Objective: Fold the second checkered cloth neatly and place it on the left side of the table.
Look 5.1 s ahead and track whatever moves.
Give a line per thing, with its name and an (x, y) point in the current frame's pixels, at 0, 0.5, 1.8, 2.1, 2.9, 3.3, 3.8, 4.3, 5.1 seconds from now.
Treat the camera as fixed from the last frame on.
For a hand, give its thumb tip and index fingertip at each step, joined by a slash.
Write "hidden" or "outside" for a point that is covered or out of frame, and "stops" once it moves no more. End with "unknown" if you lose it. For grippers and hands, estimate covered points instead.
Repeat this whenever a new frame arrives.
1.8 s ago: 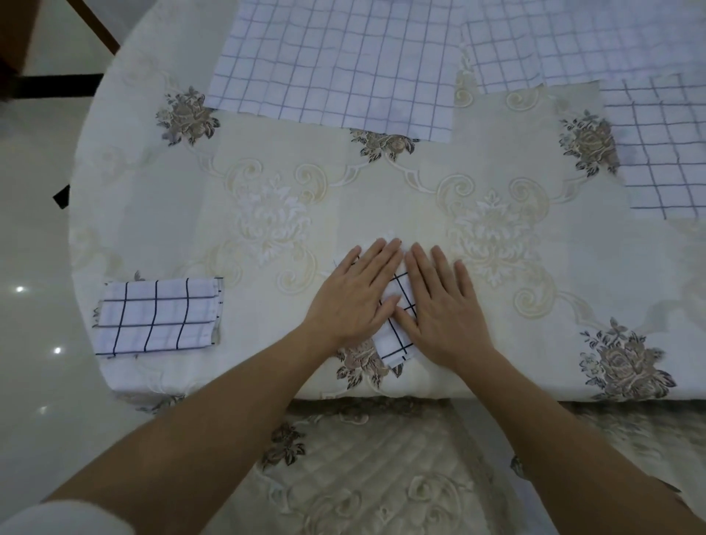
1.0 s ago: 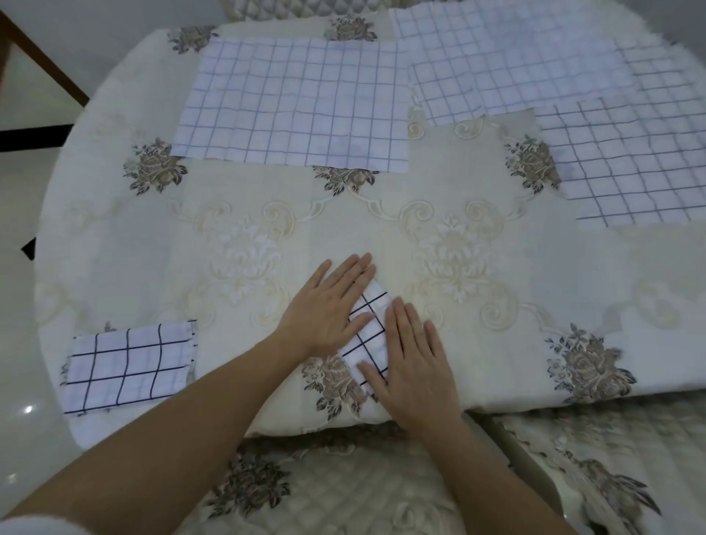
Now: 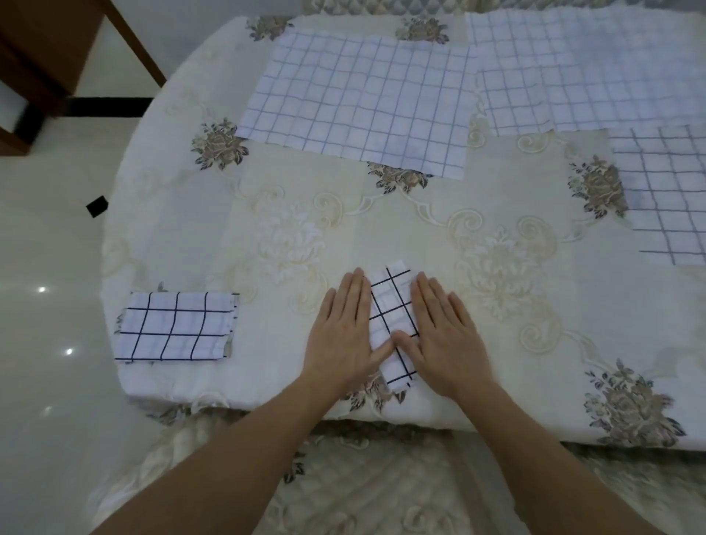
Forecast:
folded white checkered cloth: (390, 324) (395, 326) (419, 374) (403, 422) outside outside outside outside outside
left hand: (395, 333)/(362, 281) (391, 371)/(367, 318) (377, 307)/(373, 346) (348, 347)/(349, 386) outside outside outside outside outside
right hand: (399, 329)/(420, 285) (413, 301)/(430, 300) (483, 317)/(448, 344) (451, 344)/(448, 386) outside outside outside outside outside

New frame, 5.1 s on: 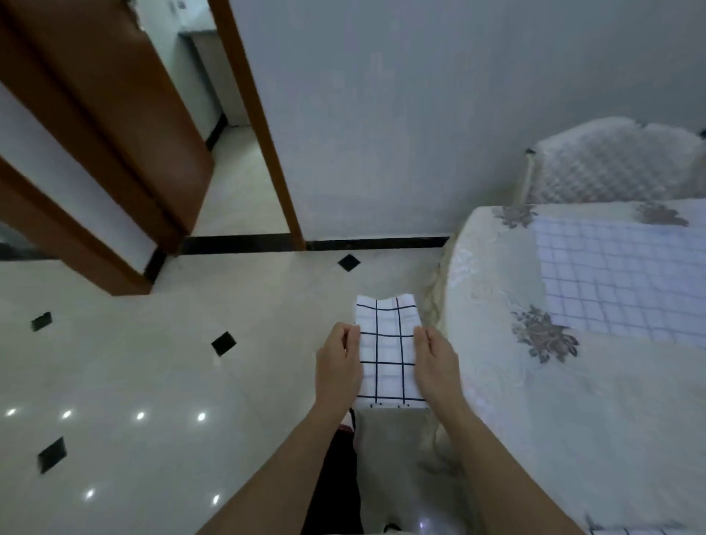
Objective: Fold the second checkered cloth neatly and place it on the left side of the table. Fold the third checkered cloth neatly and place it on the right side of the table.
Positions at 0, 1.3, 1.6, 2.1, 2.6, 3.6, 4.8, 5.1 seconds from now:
folded white checkered cloth: (388, 351) (599, 461) (600, 456) (594, 454) (592, 461) stops
left hand: (355, 330)/(360, 347) (600, 418)/(581, 419) (596, 410)/(582, 413) (582, 404)/(565, 405) (679, 371)/(698, 357) (551, 199)/(551, 182) (414, 97)/(416, 91) (465, 88)/(467, 88)
right hand: (420, 329)/(417, 354) (660, 499)/(633, 499) (643, 492)/(629, 493) (629, 482)/(628, 492) outside (571, 222)/(596, 206) (438, 98)/(451, 92) (490, 87)/(501, 85)

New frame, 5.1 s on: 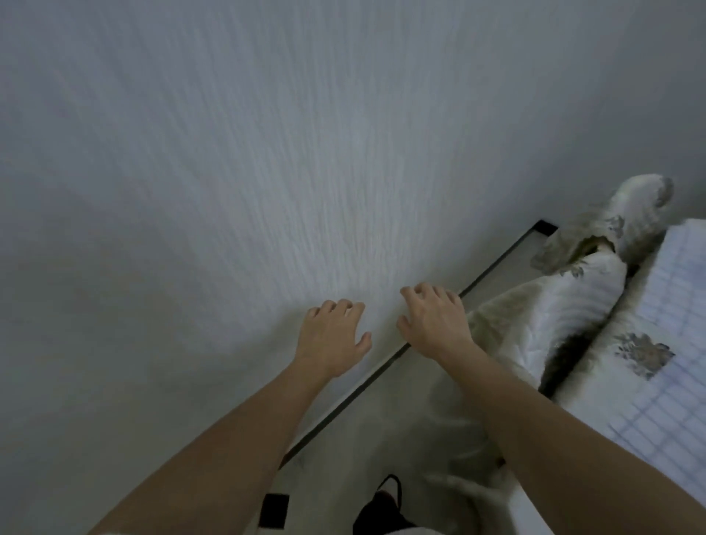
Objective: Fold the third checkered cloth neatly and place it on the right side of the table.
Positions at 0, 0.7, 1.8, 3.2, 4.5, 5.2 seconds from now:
white checkered cloth: (675, 436) (675, 436) (675, 436) outside (641, 454) (647, 462)
left hand: (368, 335)/(356, 314) (517, 241)/(522, 224) (660, 378)/(704, 413) (683, 362)/(679, 378) outside outside
right hand: (403, 315)/(408, 298) (539, 246)/(550, 238) (660, 414)/(690, 442) (618, 439)/(637, 449) outside outside

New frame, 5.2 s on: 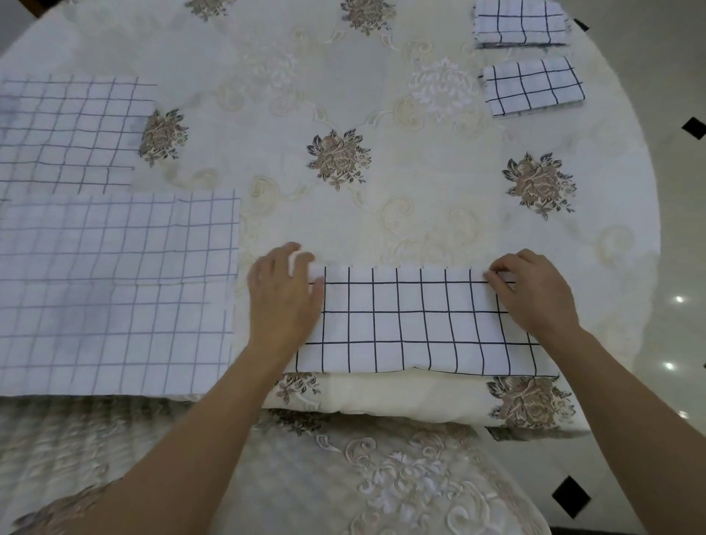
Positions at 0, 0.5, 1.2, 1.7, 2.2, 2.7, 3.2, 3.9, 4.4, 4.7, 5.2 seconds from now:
white checkered cloth: (410, 321) (395, 318) (402, 318) (406, 319) (403, 320) (402, 318) (400, 317) (431, 339) (465, 344) (468, 339) (399, 341)
left hand: (315, 280)/(306, 262) (364, 338)/(358, 298) (362, 340)/(357, 298) (341, 323)/(324, 277) (318, 331)/(306, 288) (318, 318)/(298, 294) (504, 309)/(525, 302) (530, 314)/(567, 317) (591, 294)/(585, 298) (586, 276)/(588, 282) (470, 274)/(473, 275)
right hand: (490, 275)/(494, 277) (486, 270)/(494, 260) (421, 348)/(443, 309) (499, 345)/(529, 304) (498, 345)/(527, 304) (497, 342)/(526, 300) (553, 346)/(573, 343) (553, 339)/(564, 351) (600, 323)/(602, 333) (618, 314)/(635, 343) (473, 329)/(477, 306)

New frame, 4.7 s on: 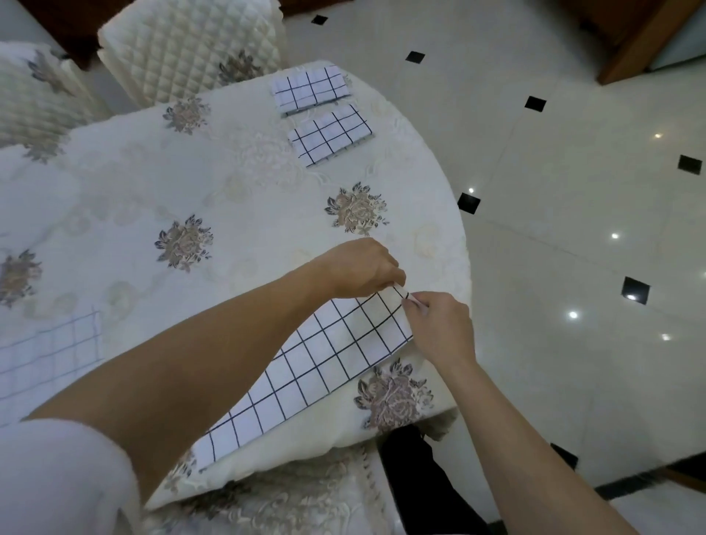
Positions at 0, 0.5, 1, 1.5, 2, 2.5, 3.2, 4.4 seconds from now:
white checkered cloth: (309, 370) (229, 403) (223, 396) (230, 394) (228, 393) (230, 392) (240, 389) (240, 390)
left hand: (386, 280)/(392, 284) (258, 321)/(270, 318) (175, 398)/(181, 394) (156, 418)/(169, 413) (162, 414)/(165, 409) (215, 399)/(201, 364) (216, 400)/(183, 368) (209, 417)/(196, 386)
right hand: (415, 303)/(426, 325) (281, 366)/(284, 343) (188, 446)/(198, 416) (205, 462)/(202, 447) (177, 480)/(191, 447) (216, 389)/(232, 355) (258, 366)/(275, 317) (275, 387)/(296, 334)

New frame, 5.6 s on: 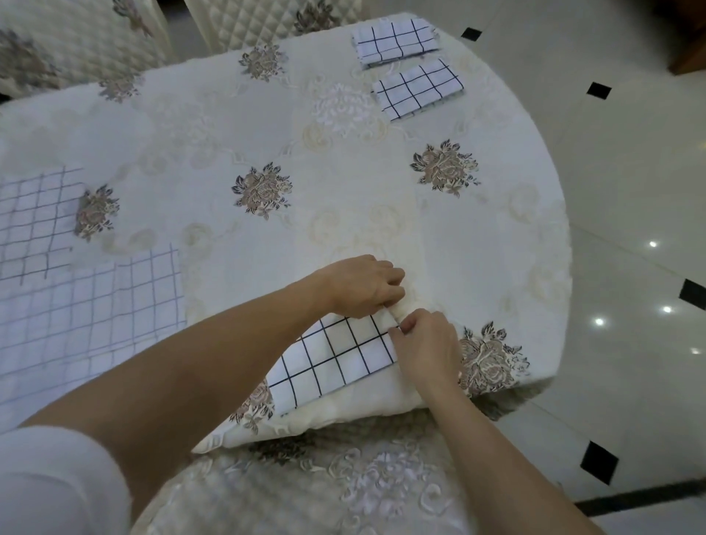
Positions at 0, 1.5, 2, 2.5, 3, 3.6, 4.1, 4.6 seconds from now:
white checkered cloth: (331, 351) (371, 300) (353, 311) (359, 323) (359, 322) (353, 332) (362, 323) (364, 323)
left hand: (378, 297)/(380, 300) (396, 349)/(413, 327) (334, 370)/(336, 334) (328, 376)/(326, 343) (332, 358)/(324, 328) (345, 344)/(320, 316) (351, 334)/(325, 310) (351, 328)/(327, 301)
right hand: (391, 325)/(401, 330) (418, 273)/(414, 273) (370, 328)/(366, 324) (358, 356)/(359, 359) (347, 359)/(352, 348) (331, 325)/(333, 285) (356, 321)/(351, 273) (363, 317)/(360, 264)

